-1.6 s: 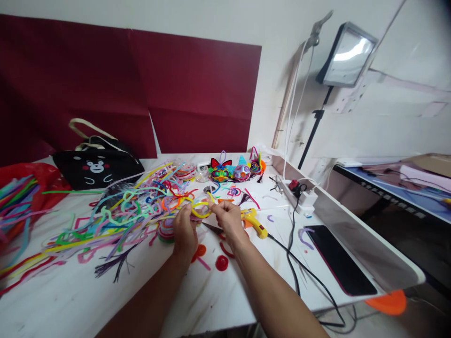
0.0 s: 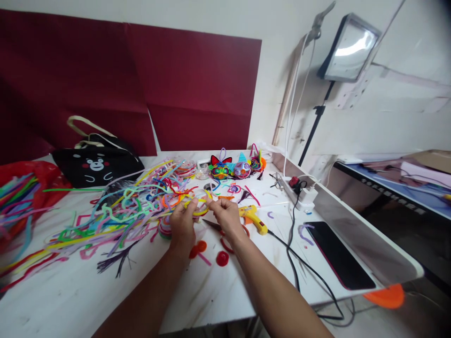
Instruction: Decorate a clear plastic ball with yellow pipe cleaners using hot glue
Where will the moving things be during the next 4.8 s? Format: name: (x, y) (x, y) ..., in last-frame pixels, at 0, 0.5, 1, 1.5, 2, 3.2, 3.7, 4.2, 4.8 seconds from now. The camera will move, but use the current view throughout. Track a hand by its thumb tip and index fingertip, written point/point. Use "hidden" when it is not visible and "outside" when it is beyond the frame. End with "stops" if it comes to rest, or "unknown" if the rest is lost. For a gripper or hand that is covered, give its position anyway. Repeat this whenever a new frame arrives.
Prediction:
left hand: (197, 199)/(194, 206) (195, 197)/(192, 202) (192, 195)/(191, 199) (192, 196)/(188, 196) (194, 195)/(189, 197) (195, 198)/(192, 197) (194, 197)/(191, 196) (191, 197)/(187, 199) (191, 197)/(187, 199)
right hand: (208, 199)/(214, 212) (220, 190)/(219, 208) (227, 188)/(218, 201) (227, 189)/(218, 201) (226, 188)/(218, 200) (210, 200)/(210, 202) (207, 206)/(204, 205) (207, 209)/(201, 208) (209, 210)/(200, 208)

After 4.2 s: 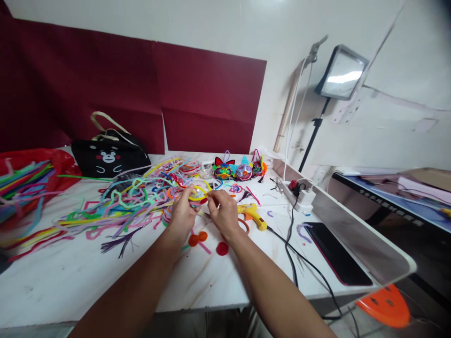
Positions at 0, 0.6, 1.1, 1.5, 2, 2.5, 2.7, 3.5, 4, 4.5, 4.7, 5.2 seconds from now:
right hand: (211, 198)/(205, 197) (212, 200)/(204, 198) (216, 190)/(214, 193) (210, 193)/(208, 192) (208, 199)/(202, 197) (206, 202)/(201, 202) (206, 203)/(201, 203) (207, 204)/(203, 205) (208, 205)/(204, 203) (207, 203)/(203, 204) (206, 202)/(203, 204) (218, 188)/(213, 195)

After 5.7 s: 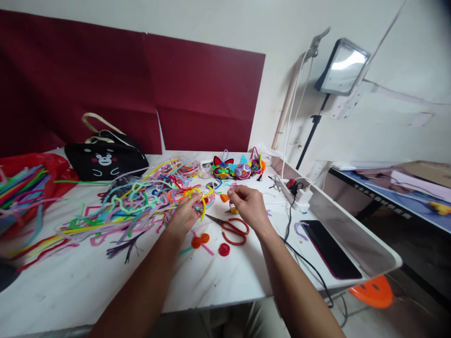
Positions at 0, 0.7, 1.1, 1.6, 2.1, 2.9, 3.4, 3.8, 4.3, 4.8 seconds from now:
yellow hot glue gun: (235, 210) (235, 210) (235, 210) (247, 210) (246, 208) (248, 178) (238, 192) stops
left hand: (206, 195)/(198, 195) (208, 195)/(200, 196) (212, 198)/(201, 196) (212, 198)/(203, 194) (211, 197)/(202, 195) (212, 199)/(202, 197) (215, 201)/(205, 199) stops
right hand: (230, 192)/(228, 199) (226, 217)/(225, 221) (251, 218)/(252, 217) (255, 222)/(257, 216) (255, 215)/(255, 216) (247, 194)/(254, 190) (236, 208)/(237, 207) (236, 212)/(238, 209) (236, 212)/(237, 211) (238, 211)/(239, 208)

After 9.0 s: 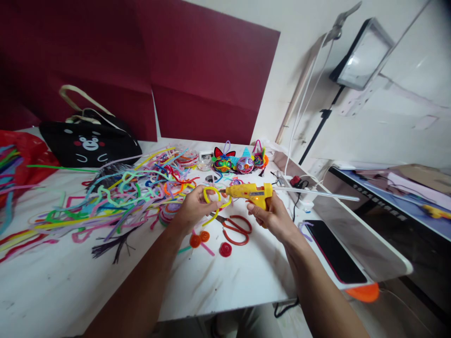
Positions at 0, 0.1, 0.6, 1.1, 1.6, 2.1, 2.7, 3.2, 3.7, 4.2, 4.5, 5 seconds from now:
clear plastic ball with yellow pipe cleaner: (211, 198) (211, 198) (211, 198) (209, 197) (205, 193) (209, 195) (213, 196) (214, 197) (216, 198) (220, 199) stops
yellow hot glue gun: hidden (251, 192) (253, 195) (260, 195) (250, 211) (262, 216) stops
left hand: (223, 204)/(211, 197) (223, 204)/(211, 197) (224, 203)/(211, 197) (222, 200)/(210, 196) (220, 195)/(205, 190) (223, 198)/(211, 191) (226, 203)/(213, 195) (226, 204)/(214, 197) (228, 208)/(215, 197) (230, 210)/(219, 199) (231, 211)/(220, 199) (230, 208)/(219, 199)

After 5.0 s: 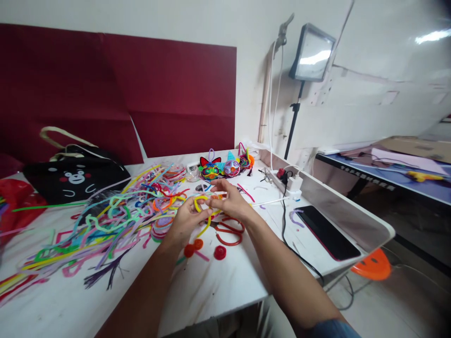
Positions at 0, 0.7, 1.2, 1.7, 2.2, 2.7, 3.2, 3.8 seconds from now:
clear plastic ball with yellow pipe cleaner: (203, 206) (198, 204) (191, 205) (190, 206) (190, 208) (189, 208) (187, 206) (189, 204)
left hand: (214, 210)/(204, 205) (210, 207)/(197, 203) (200, 200)/(191, 201) (197, 200)/(189, 200) (197, 200)/(187, 201) (195, 199)/(187, 200) stops
right hand: (205, 203)/(210, 186) (220, 181)/(222, 183) (209, 193)/(213, 197) (203, 199)/(211, 200) (199, 201)/(208, 203) (205, 200)/(209, 204) (207, 209)/(206, 207) (208, 205)/(210, 203)

